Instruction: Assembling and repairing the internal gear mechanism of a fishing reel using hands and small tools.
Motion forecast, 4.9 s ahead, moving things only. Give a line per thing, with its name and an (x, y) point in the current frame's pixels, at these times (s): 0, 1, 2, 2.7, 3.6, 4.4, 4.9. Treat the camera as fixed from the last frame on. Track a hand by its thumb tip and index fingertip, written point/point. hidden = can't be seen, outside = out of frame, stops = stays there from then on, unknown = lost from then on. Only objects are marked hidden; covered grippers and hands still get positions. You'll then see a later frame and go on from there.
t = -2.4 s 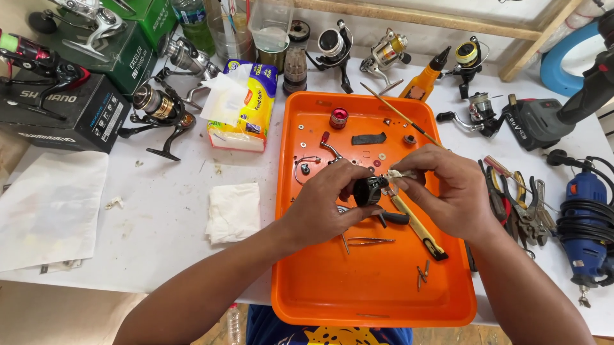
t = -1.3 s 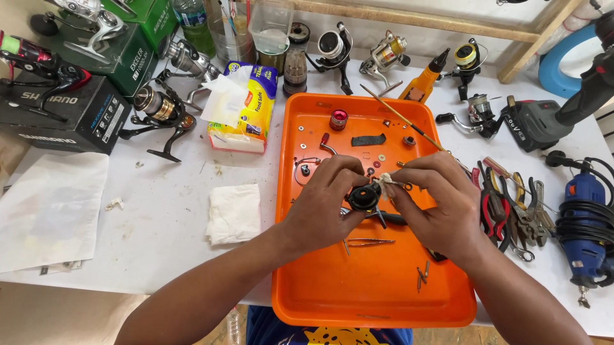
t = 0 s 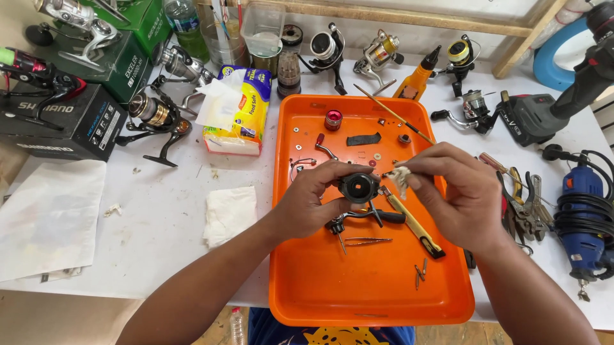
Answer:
black reel rotor: (359, 187) (355, 199) (360, 195) stops
crumpled soiled tissue: (400, 178) (395, 196) (395, 200) (398, 203) (396, 204) stops
left hand: (361, 206)/(367, 169) (353, 220)/(370, 188) (365, 217)/(374, 178) (366, 213)/(375, 179) (365, 219)/(376, 195) (361, 212)/(373, 190) (367, 213)/(374, 185)
right hand: (408, 176)/(405, 168) (399, 193)/(397, 189) (384, 200)/(387, 202) (389, 197)/(391, 198) (390, 209)/(387, 197) (390, 204)/(386, 196) (387, 201)/(390, 193)

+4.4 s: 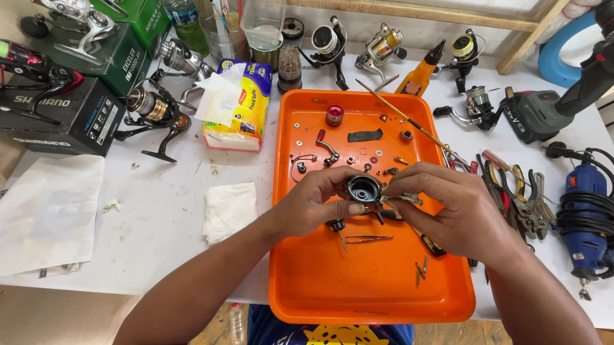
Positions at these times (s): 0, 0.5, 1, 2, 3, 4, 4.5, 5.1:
black reel rotor: (364, 190) (365, 191) (364, 190) (365, 194) (367, 198) (362, 197) (345, 193) (348, 201)
crumpled soiled tissue: (398, 200) (395, 199) (391, 198) (387, 197) (391, 194) (390, 196) (419, 150) (405, 165)
left hand: (363, 209)/(375, 187) (368, 211)/(377, 182) (366, 209)/(372, 176) (363, 210)/(371, 179) (363, 213)/(372, 181) (366, 217)/(375, 184) (334, 206)/(363, 192) (336, 213)/(368, 203)
right hand: (393, 202)/(389, 193) (389, 199)/(393, 191) (393, 194)/(394, 186) (388, 193)/(390, 191) (392, 193)/(398, 185) (390, 207)/(396, 202) (423, 145)/(422, 144) (408, 161)/(408, 155)

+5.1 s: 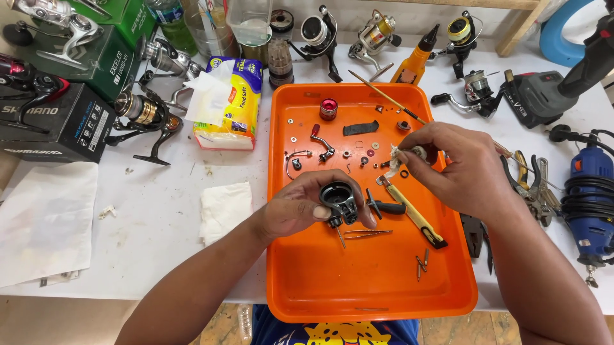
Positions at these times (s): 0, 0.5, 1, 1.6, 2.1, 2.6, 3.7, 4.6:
black reel rotor: (339, 199) (347, 195) (346, 196) (349, 195) (362, 205) (360, 189) (355, 183) (333, 155)
crumpled soiled tissue: (399, 158) (401, 217) (387, 237) (382, 246) stops
left hand: (326, 213)/(360, 201) (347, 215)/(361, 184) (349, 217)/(360, 184) (355, 218)/(366, 175) (370, 228)/(379, 183) (369, 205)/(363, 174) (356, 190)/(355, 168) (319, 158)/(339, 143)
right hand: (402, 154)/(402, 148) (397, 211)/(406, 209) (372, 235)/(375, 228) (380, 214)/(376, 195) (367, 204)/(369, 194) (371, 194)/(367, 171) (368, 196)/(362, 172) (369, 179)/(365, 153)

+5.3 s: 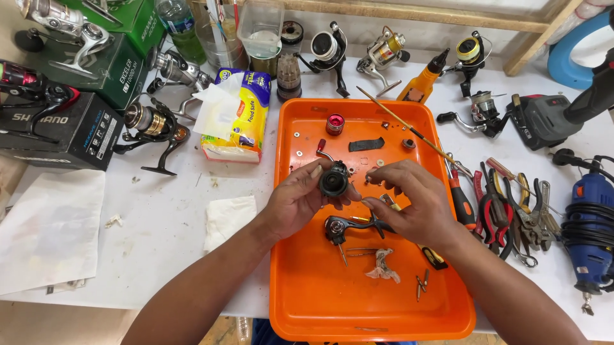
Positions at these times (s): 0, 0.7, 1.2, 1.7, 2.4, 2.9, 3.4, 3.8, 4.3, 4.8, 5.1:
black reel rotor: (334, 181) (332, 168) (323, 159) (334, 166) (346, 174) (349, 185) (359, 181) (362, 188) (362, 188) (383, 152) (385, 134)
left hand: (318, 169)/(341, 170) (314, 161)/(335, 167) (305, 158)/(319, 157) (316, 158)/(337, 164) (353, 193)/(346, 158) (358, 199)/(350, 171) (349, 188)/(352, 166) (351, 191)/(355, 174) (352, 195)/(354, 177) (291, 139)/(305, 162) (299, 140)/(301, 153)
right hand: (364, 198)/(370, 173) (375, 174)/(369, 166) (411, 265)/(377, 287) (394, 166)/(402, 183) (370, 189)/(370, 124) (359, 193)/(357, 166) (365, 184)/(369, 170) (372, 186)/(372, 175) (367, 189)/(370, 177) (396, 162)/(398, 151) (398, 145)/(403, 134)

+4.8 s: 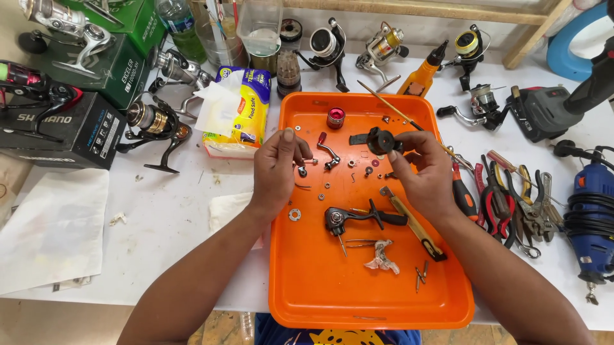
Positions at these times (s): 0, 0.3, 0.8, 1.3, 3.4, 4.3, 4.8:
black reel rotor: (382, 142) (384, 125) (358, 112) (356, 121) stops
left hand: (290, 131)/(304, 154) (297, 133)/(300, 145) (301, 139)/(299, 134) (299, 140)/(301, 134) (297, 133)/(305, 136) (321, 153)/(320, 143) (307, 166)/(324, 166)
right hand: (395, 153)/(397, 141) (397, 136)/(402, 125) (373, 114)/(373, 105) (365, 118)/(371, 113) unknown

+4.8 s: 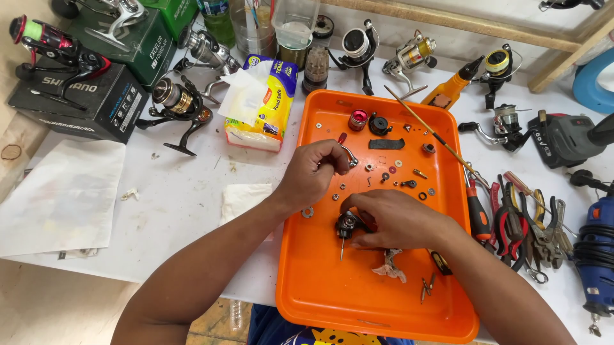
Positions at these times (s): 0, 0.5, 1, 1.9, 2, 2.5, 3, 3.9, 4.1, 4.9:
dark reel body with shaft and foot: (349, 223) (359, 224) (371, 181) (372, 183) (372, 182) (372, 183) (369, 187) (373, 193) (374, 191) (378, 199)
left hand: (330, 165)/(347, 167) (336, 156)/(362, 162) (373, 197)/(369, 157) (374, 198)/(378, 156) (374, 197)/(376, 156) (370, 191)/(371, 162) (369, 189)/(379, 162) (371, 193)/(379, 168) (372, 194)/(378, 167) (375, 208)/(382, 184)
right hand: (351, 244)/(351, 214) (353, 236)/(344, 211) (368, 186)/(378, 159) (372, 189)/(387, 170) (373, 189)/(387, 169) (377, 190)/(386, 168) (377, 186)/(385, 170) (389, 173)/(384, 198) (392, 174)/(385, 196) (386, 209)/(395, 199)

